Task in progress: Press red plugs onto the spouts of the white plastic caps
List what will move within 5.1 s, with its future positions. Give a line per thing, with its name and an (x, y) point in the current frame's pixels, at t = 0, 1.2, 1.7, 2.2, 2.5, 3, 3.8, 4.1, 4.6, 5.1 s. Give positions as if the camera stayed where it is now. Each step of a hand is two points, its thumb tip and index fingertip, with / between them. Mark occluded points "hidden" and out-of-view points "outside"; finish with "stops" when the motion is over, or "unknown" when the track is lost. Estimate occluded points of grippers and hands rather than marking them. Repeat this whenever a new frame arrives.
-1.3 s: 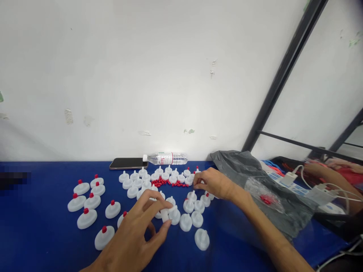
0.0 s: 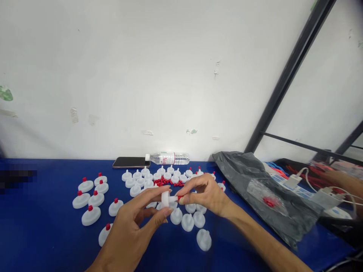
white plastic spouted cap: (167, 199) (177, 225) (212, 159) hidden hidden hidden hidden hidden hidden hidden
white plastic spouted cap: (191, 181) (191, 181) (191, 181) (191, 181) (191, 181) (191, 181) (191, 176) (170, 211) (162, 200) (165, 200)
small red plug: (180, 198) (193, 226) hidden hidden hidden hidden hidden hidden hidden hidden
left hand: (169, 206)/(169, 189) (177, 234)/(180, 210) (162, 207)/(168, 195) (163, 213)/(174, 218) (162, 218)/(175, 225) (162, 220)/(177, 225) (163, 212)/(173, 200) (172, 215)/(174, 197) (168, 207)/(169, 194) (167, 205)/(171, 193)
right hand: (179, 204)/(177, 197) (195, 243)/(169, 204) (215, 157)/(215, 159) unknown

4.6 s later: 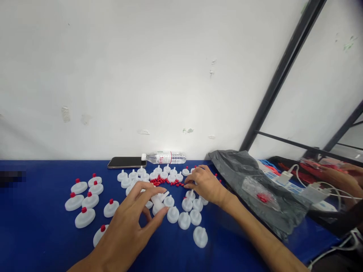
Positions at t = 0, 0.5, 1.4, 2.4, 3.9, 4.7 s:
white plastic spouted cap: (159, 199) (161, 199) (159, 195) (156, 199) (186, 180) (186, 179)
small red plug: hidden hidden (174, 192) (163, 205) hidden hidden
left hand: (164, 206)/(166, 193) (164, 204)/(167, 192) (164, 201)/(163, 186) (169, 206)/(164, 186) (159, 209)/(166, 217) (158, 210)/(169, 216)
right hand: (185, 186)/(186, 186) (186, 176)/(183, 171) (170, 196)/(171, 190) (170, 201)/(167, 199) (187, 177)/(185, 174) (186, 177)/(183, 175)

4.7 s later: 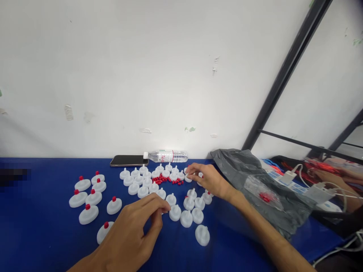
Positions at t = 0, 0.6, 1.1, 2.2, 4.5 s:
white plastic spouted cap: (192, 194) (192, 192) (167, 205) (163, 212) (211, 210)
white plastic spouted cap: (200, 203) (200, 203) hidden hidden (166, 198)
small red plug: hidden (194, 185) (180, 199) hidden (214, 205)
left hand: (161, 207)/(171, 214) (162, 209)/(171, 216) (171, 210)/(168, 188) (174, 223)/(174, 198) (168, 205)/(167, 186)
right hand: (188, 176)/(185, 173) (192, 187)/(194, 186) (174, 206)/(176, 199) (165, 230)/(167, 222) (189, 183)/(187, 184)

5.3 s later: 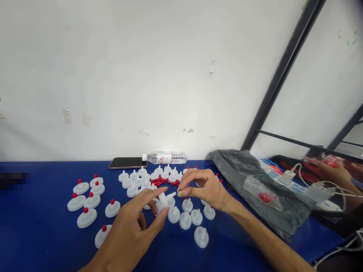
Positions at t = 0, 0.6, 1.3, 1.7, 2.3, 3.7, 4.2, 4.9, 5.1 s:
white plastic spouted cap: (164, 201) (165, 199) (174, 204) (200, 195) (198, 205) stops
white plastic spouted cap: (187, 206) (187, 206) (187, 206) (187, 206) (188, 206) (166, 199) (167, 200) (165, 214) (166, 217)
small red plug: (179, 192) (176, 197) (179, 202) (201, 189) hidden (201, 198) stops
small red plug: hidden hidden hidden hidden hidden (180, 178) (172, 193) (182, 192) (185, 192)
left hand: (165, 205)/(164, 188) (169, 205)/(166, 188) (173, 212)/(173, 196) (164, 208)/(168, 199) (160, 208)/(165, 207) (167, 203)/(163, 191) (166, 202)/(165, 188) (172, 232)/(175, 207) (176, 231)/(176, 209)
right hand: (178, 195)/(179, 190) (172, 204)/(172, 195) (178, 206)/(175, 201) (198, 192)/(197, 192) (187, 204)/(185, 201) (180, 183)/(175, 178) (173, 195)/(173, 192) (168, 230)/(165, 227) (170, 230)/(166, 230)

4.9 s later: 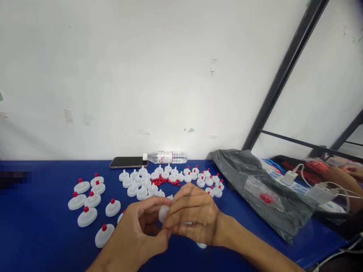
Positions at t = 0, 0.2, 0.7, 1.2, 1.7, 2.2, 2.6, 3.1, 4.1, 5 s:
white plastic spouted cap: (164, 214) (165, 217) (189, 199) (187, 207) stops
white plastic spouted cap: (198, 218) (198, 218) (198, 218) (198, 218) (198, 218) (198, 218) (198, 218) (197, 218) (169, 207) (167, 209)
small red plug: (183, 192) (185, 192) (190, 191) (189, 201) stops
small red plug: hidden hidden hidden hidden hidden hidden (193, 183) (200, 208) (182, 199) (173, 219)
left hand: (172, 232)/(175, 207) (176, 231)/(176, 209) (158, 203)/(164, 202) (159, 205)/(164, 209) (161, 209)/(166, 217) (161, 210)/(167, 217) (163, 209)/(168, 215) (163, 213)/(170, 215) (171, 213)/(168, 197) (175, 220)/(173, 195)
right hand: (168, 230)/(165, 227) (170, 230)/(166, 230) (187, 197)/(187, 195) (183, 198)/(185, 199) (184, 185)/(177, 186) (185, 192)/(184, 193) (192, 187)/(189, 184) (201, 216)/(199, 212) (177, 207)/(179, 197) (167, 226)/(168, 223)

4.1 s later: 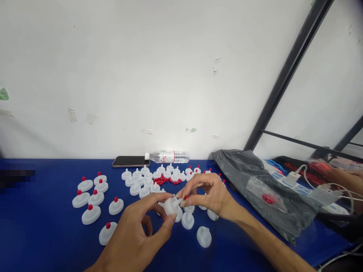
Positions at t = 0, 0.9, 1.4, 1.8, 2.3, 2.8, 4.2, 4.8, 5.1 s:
white plastic spouted cap: (172, 206) (170, 208) (172, 218) (200, 187) (198, 200) (199, 202) hidden (198, 205) (198, 205)
white plastic spouted cap: (204, 236) (204, 236) (204, 236) (204, 236) (204, 236) (204, 236) (186, 221) (165, 202) (160, 196)
small red plug: (185, 198) (175, 218) (178, 219) (186, 210) (193, 202) (199, 196) hidden (200, 198) (200, 198)
left hand: (174, 212)/(170, 196) (178, 219)/(176, 194) (181, 221)/(180, 204) (164, 200)/(167, 200) (164, 209)/(170, 207) (163, 207)/(169, 207) unknown
right hand: (180, 206)/(182, 196) (171, 225)/(172, 221) (175, 226)/(172, 218) (195, 185)/(195, 183) (195, 200)/(189, 196) (199, 202)/(191, 198) (190, 217)/(186, 212) (190, 174)/(185, 174) (193, 182)/(179, 180)

